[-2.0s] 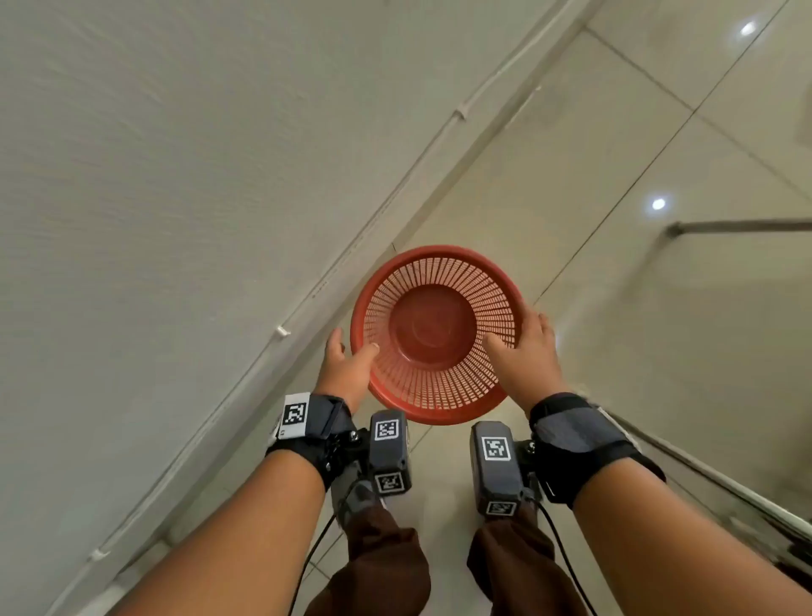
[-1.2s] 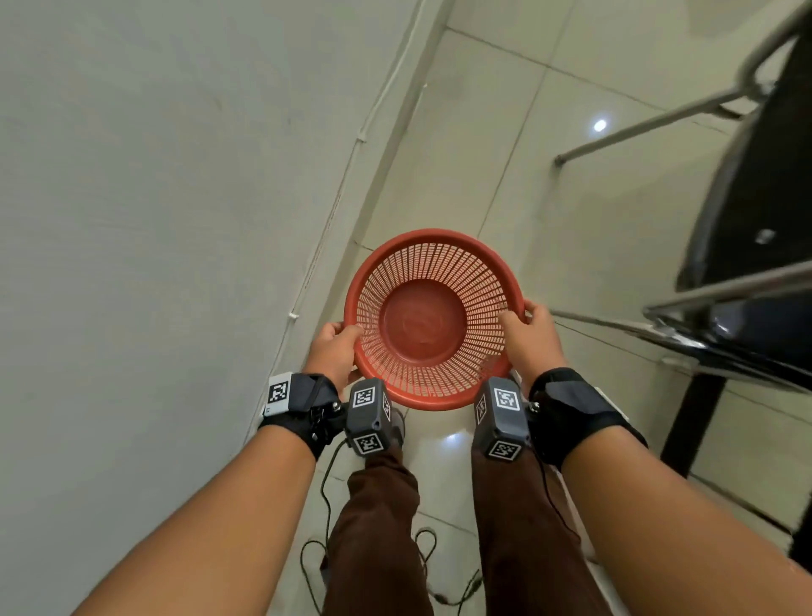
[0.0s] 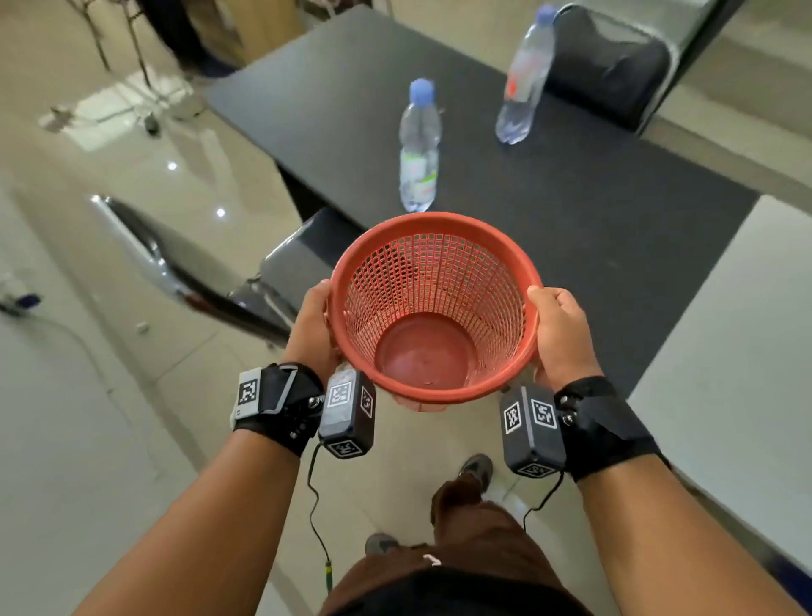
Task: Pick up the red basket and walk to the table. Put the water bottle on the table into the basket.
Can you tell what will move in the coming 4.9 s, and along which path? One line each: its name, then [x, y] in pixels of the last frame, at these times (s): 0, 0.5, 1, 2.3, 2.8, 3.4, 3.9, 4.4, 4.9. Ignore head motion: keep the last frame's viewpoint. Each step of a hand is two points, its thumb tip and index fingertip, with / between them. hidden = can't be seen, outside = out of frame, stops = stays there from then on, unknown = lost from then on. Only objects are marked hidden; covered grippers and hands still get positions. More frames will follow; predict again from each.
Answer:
red plastic basket: [433, 311] [483, 267] [486, 261] [417, 314] [403, 347] [503, 371] [758, 437] outside outside
clear water bottle with green label: [419, 150] [419, 150] [419, 150] [330, 235] [384, 305] outside stops
clear water bottle with red label: [525, 79] [525, 79] [525, 79] [525, 79] [525, 79] [525, 79] [525, 79] outside outside
left hand: [339, 277]/[366, 296] [397, 222]/[411, 251] [368, 277]/[366, 289] [338, 207]/[327, 201] [372, 271]/[373, 266] [485, 339]/[476, 302] [636, 327]/[615, 287] [803, 376]/[793, 357] outside
right hand: [533, 287]/[530, 300] [570, 253]/[573, 257] [562, 270]/[565, 273] [453, 331]/[462, 332] [428, 361]/[433, 362] [527, 410]/[531, 400] outside outside outside

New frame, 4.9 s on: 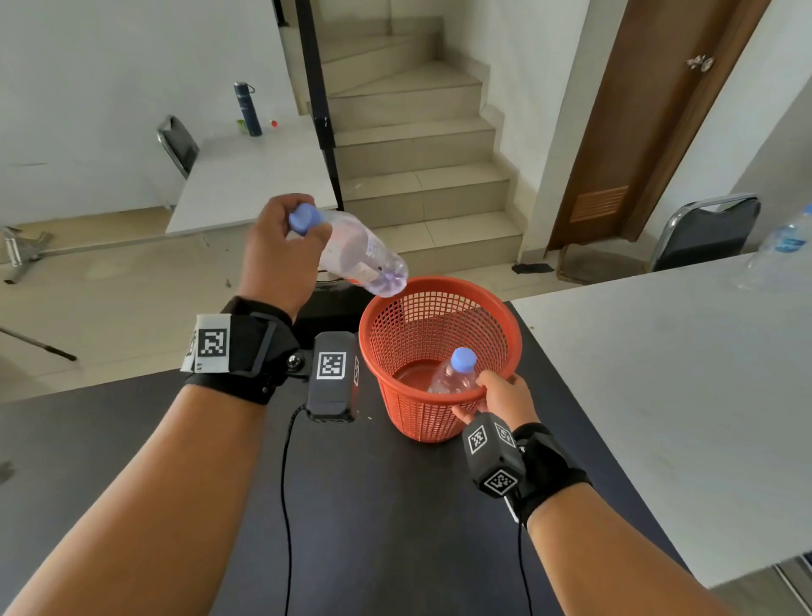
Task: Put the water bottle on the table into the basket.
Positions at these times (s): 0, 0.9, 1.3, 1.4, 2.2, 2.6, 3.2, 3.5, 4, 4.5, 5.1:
red plastic basket: [438, 356] [401, 271] [365, 232] [357, 222] [292, 260] [252, 263] [275, 307] [278, 312] [284, 283] [316, 279] [421, 271]
clear water bottle with red label: [353, 251] [269, 246] stops
clear water bottle with green label: hidden [473, 108] [473, 108] [473, 108] [473, 108] [473, 108] [289, 140] [272, 138] [323, 187] [761, 310] [761, 310]
clear water bottle with blue label: [780, 249] [780, 249] [780, 249] [780, 249] [780, 249] [780, 249] [780, 249] [780, 249] [780, 249] [780, 249] [470, 175]
left hand: [326, 226]/[318, 208] [358, 281]/[317, 268] [336, 268]/[332, 263] [325, 265]/[314, 262] [256, 284]/[251, 283] [201, 286]/[207, 286] [223, 327]/[234, 330] [222, 329]/[231, 326] [233, 301]/[241, 302] [257, 308]/[269, 301] [349, 286]/[362, 279]
right hand: [477, 383]/[478, 375] [443, 282]/[439, 279] [407, 237]/[406, 234] [404, 219]/[401, 220] [367, 214]/[369, 197] [319, 204]/[320, 187] [277, 163]/[273, 152] [257, 175]/[251, 165] [286, 226]/[281, 217] [320, 168]/[311, 157] [443, 167]/[445, 152]

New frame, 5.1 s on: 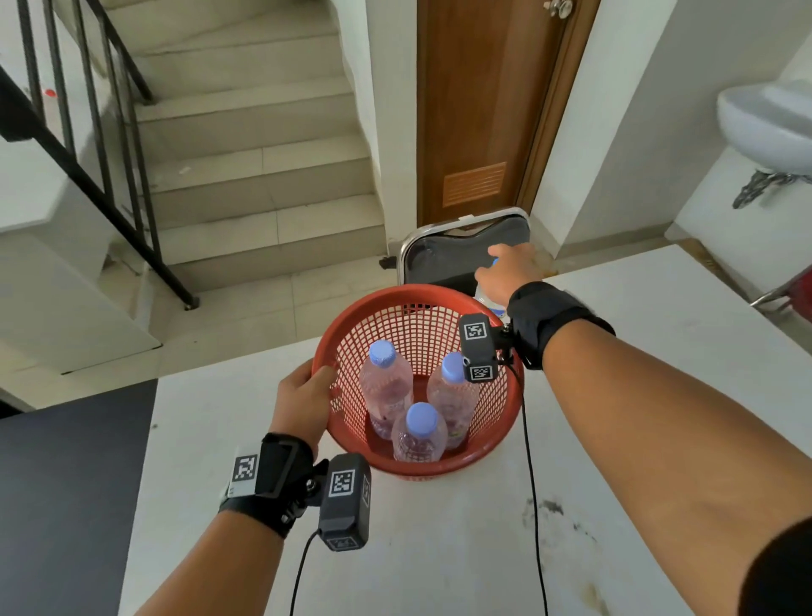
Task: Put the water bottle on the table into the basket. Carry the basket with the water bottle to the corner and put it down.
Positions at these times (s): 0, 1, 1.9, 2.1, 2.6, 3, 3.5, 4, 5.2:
red plastic basket: [416, 378] outside outside outside outside outside outside outside outside
clear water bottle with blue label: [492, 287] outside outside stops
left hand: [332, 376]/[349, 372] outside outside outside outside outside outside outside outside
right hand: [482, 267]/[494, 250] outside outside outside outside outside outside outside outside

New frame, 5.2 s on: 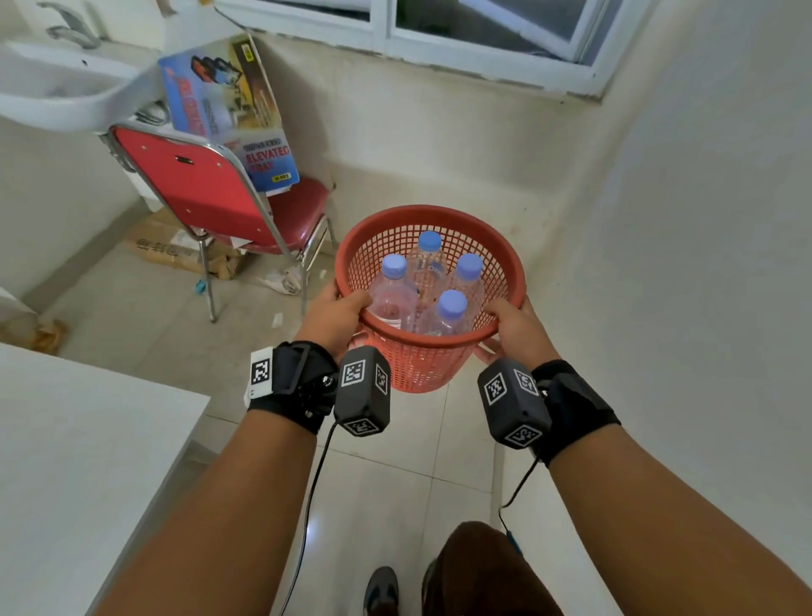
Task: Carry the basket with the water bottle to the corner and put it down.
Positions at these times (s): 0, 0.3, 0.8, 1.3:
red plastic basket: [429, 293] [407, 319] [424, 367] hidden
left hand: [366, 301]/[370, 283] [355, 333]/[347, 319] [332, 394]/[332, 372] unknown
right hand: [488, 309]/[491, 286] [458, 341]/[463, 319] [515, 404]/[523, 377] unknown

